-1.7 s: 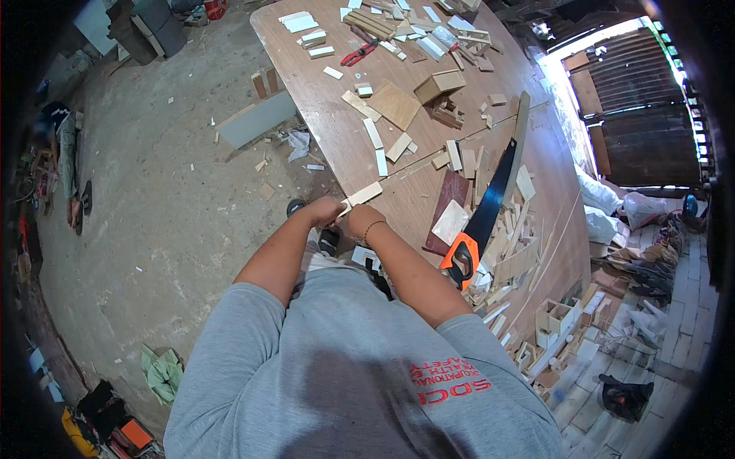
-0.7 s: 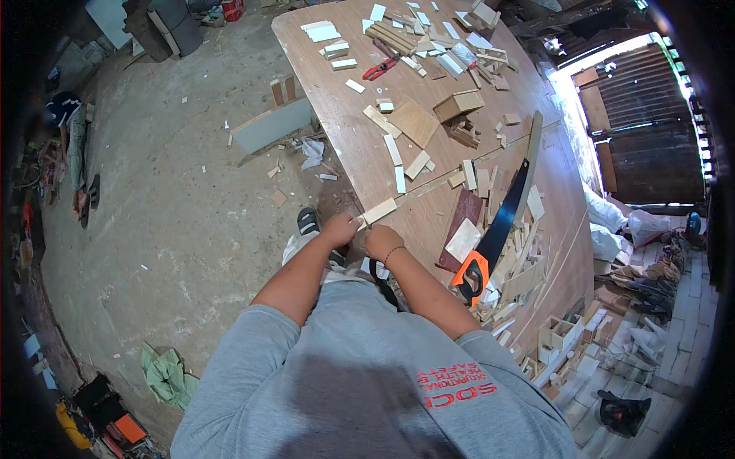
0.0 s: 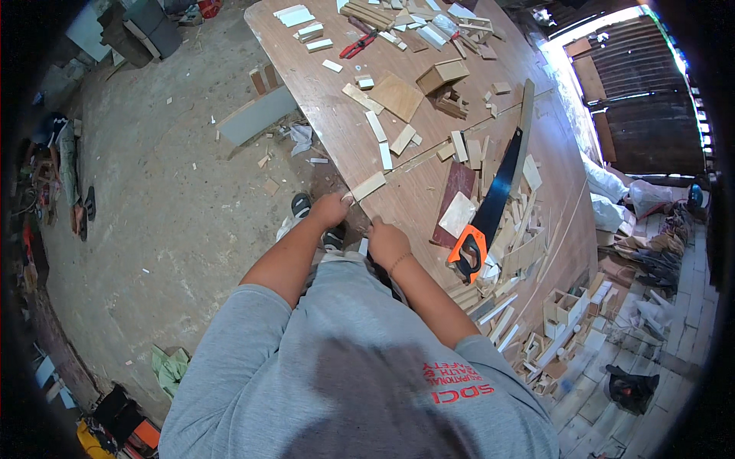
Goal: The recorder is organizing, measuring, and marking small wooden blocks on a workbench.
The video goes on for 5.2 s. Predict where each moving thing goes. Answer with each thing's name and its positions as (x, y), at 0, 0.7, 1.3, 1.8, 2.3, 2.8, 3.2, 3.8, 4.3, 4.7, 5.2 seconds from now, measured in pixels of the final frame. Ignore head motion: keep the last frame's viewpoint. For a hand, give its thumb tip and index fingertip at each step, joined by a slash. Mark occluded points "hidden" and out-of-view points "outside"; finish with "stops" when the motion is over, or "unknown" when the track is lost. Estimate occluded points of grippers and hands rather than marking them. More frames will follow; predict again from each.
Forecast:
thin hacksaw blade with black handle: (362, 208) (366, 216) (362, 208) (360, 203) (361, 204) (357, 199) (358, 201) (358, 205) (354, 198) stops
right hand: (370, 228)/(377, 228) (380, 237)/(382, 239) (372, 228)/(377, 228) (368, 224)/(373, 226) (371, 224)/(374, 224) (367, 222)/(370, 221) (367, 220)/(371, 220) (364, 224)/(370, 226) (357, 209)/(360, 209) (361, 215)/(364, 218) (356, 210)/(360, 213)

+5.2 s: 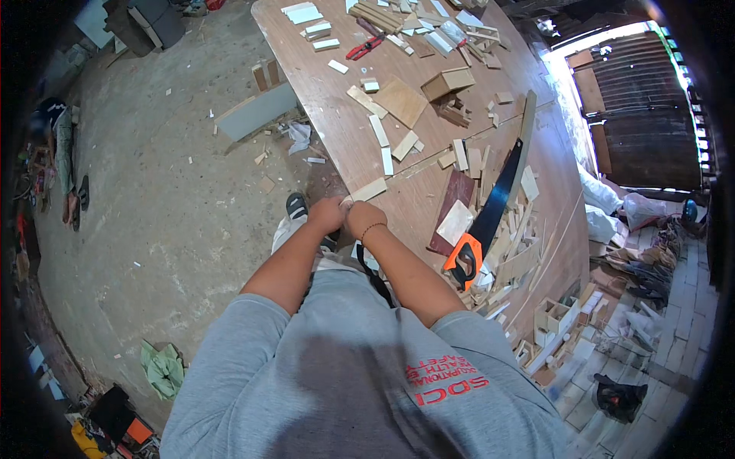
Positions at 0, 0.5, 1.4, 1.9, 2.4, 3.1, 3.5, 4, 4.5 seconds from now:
thin hacksaw blade with black handle: (352, 199) (353, 201) (353, 202) (353, 203) hidden hidden hidden (367, 223) (373, 234)
right hand: (355, 214)/(359, 217) (358, 219)/(361, 220) (359, 219)/(362, 218) (360, 221)/(363, 222) (355, 217)/(357, 218) (355, 218)/(358, 217) (356, 218)/(358, 218) (373, 244)/(377, 245) (380, 258)/(384, 258)

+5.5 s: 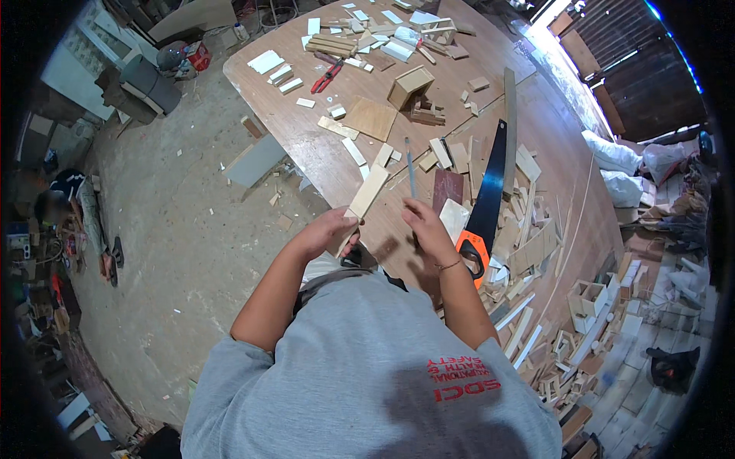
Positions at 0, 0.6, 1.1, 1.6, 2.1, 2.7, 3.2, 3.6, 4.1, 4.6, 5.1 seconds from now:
short pale wooden strip: (361, 204) (370, 203) (353, 204) (348, 215) (353, 214) (355, 215) (354, 213) (355, 212) (354, 215) (335, 200) (312, 219)
thin hacksaw blade with black handle: (410, 174) (411, 176) (410, 185) (406, 179) (336, 216) (335, 218) (340, 216) (349, 227) (348, 232) (347, 241) (427, 198)
left hand: (355, 214)/(362, 224) (359, 221)/(357, 229) (341, 227)/(343, 224) (338, 231)/(337, 223) (343, 230)/(341, 226) (346, 233)/(347, 232) (344, 231)/(345, 228) (345, 230)/(344, 227) (346, 230)/(344, 226) (341, 201)/(342, 203) (304, 204)/(322, 204)
right hand: (404, 213)/(404, 203) (372, 204)/(370, 202) (408, 237)/(416, 219) (404, 223)/(406, 215) (362, 245)/(367, 239) (366, 246)/(371, 242) (366, 245)/(369, 239) (367, 249)/(372, 244) (367, 251)/(368, 242) (368, 255)/(372, 246) (423, 235)/(433, 221)

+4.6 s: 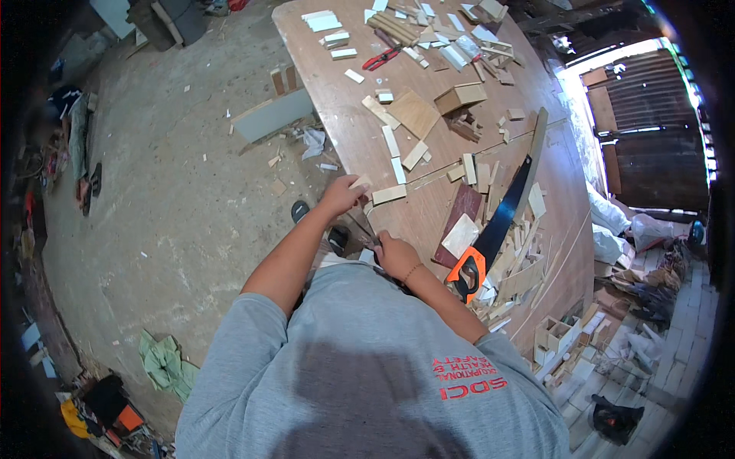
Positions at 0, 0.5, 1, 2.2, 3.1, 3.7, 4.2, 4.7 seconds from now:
short pale wooden strip: (359, 184) (347, 201) (329, 194) (395, 117) (404, 110) (397, 112) (432, 167) (419, 155)
thin hacksaw blade with black handle: (361, 227) (449, 208) (448, 184) stops
small pale wooden offcut: (389, 194) (389, 194) (383, 196) (405, 117) (411, 110) (404, 112) hidden hidden
left hand: (367, 186)/(365, 188) (345, 182)/(360, 187) (320, 181)/(331, 174) (399, 115)/(409, 101) (410, 102)/(413, 98) (399, 106)/(403, 96) (356, 105)/(353, 104) (342, 103)/(340, 102)
right hand: (379, 247)/(384, 239) (436, 242)/(448, 231) (392, 200)/(388, 188) (398, 124)/(409, 117) (391, 133)/(415, 109) (387, 132)/(407, 112) (421, 176)/(438, 171) (404, 162)/(425, 157)

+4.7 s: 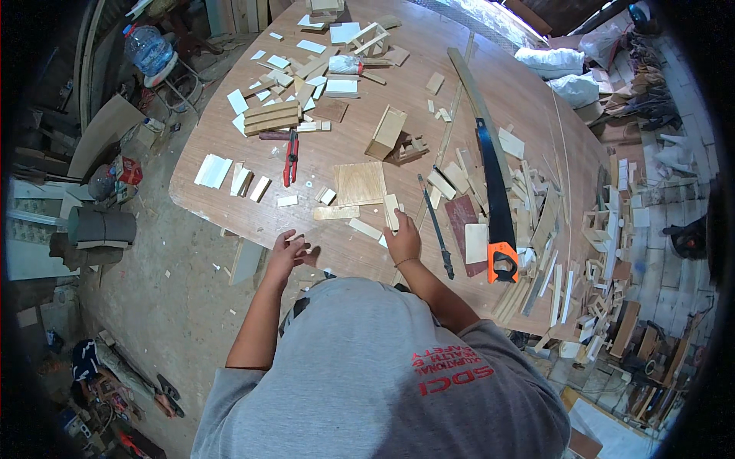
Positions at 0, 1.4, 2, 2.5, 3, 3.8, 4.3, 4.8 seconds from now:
short pale wooden strip: (392, 211) (369, 215) (348, 220) (340, 225) (354, 227) (338, 226) (260, 195) (256, 189)
small wooden block: (393, 215) (375, 214) hidden hidden hidden hidden hidden hidden
small wooden block: (442, 184) (442, 184) (441, 182) (395, 188) (362, 222) hidden hidden hidden
left hand: (301, 239)/(296, 232) (363, 206)/(359, 189) (343, 202)/(346, 195) (337, 209)/(335, 194) (355, 216)/(354, 198) (334, 208)/(332, 199) (275, 198)/(262, 188) (263, 196)/(255, 184)
right hand: (385, 229)/(397, 210) (374, 239)/(376, 210) (438, 194)/(450, 182) (396, 207)/(396, 195) (368, 238)/(364, 217) (347, 255)/(347, 214) (372, 240)/(377, 209) (376, 251)/(377, 234)

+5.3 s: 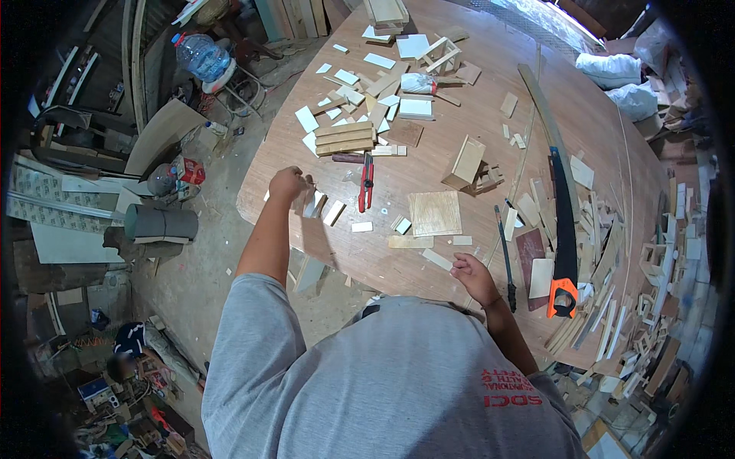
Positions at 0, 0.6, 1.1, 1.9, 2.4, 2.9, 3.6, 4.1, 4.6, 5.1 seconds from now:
hand saw with orange handle: (565, 241) (565, 241) (565, 241) (565, 241) (566, 252) (561, 247) (584, 258) stops
long wooden strip: hidden hidden hidden (602, 237) (602, 237) (602, 237) (602, 237) (604, 249) (608, 288) (594, 311)
left hand: (307, 186)/(299, 174) (338, 218)/(316, 186) (337, 213)/(321, 188) (423, 275)/(417, 258) (454, 304)/(445, 271) (453, 299)/(435, 275) (456, 312)/(441, 292) (450, 297)/(435, 278) (510, 270)/(504, 251) (558, 294)/(554, 282)
right hand: (453, 272)/(455, 257) (453, 269)/(455, 256) (449, 282)/(451, 270) (478, 306)/(480, 294) (547, 314)/(560, 302) (542, 308)/(543, 297) (606, 277)/(610, 271) (591, 285)/(595, 284) (611, 311)/(618, 304) (611, 328)/(613, 321)

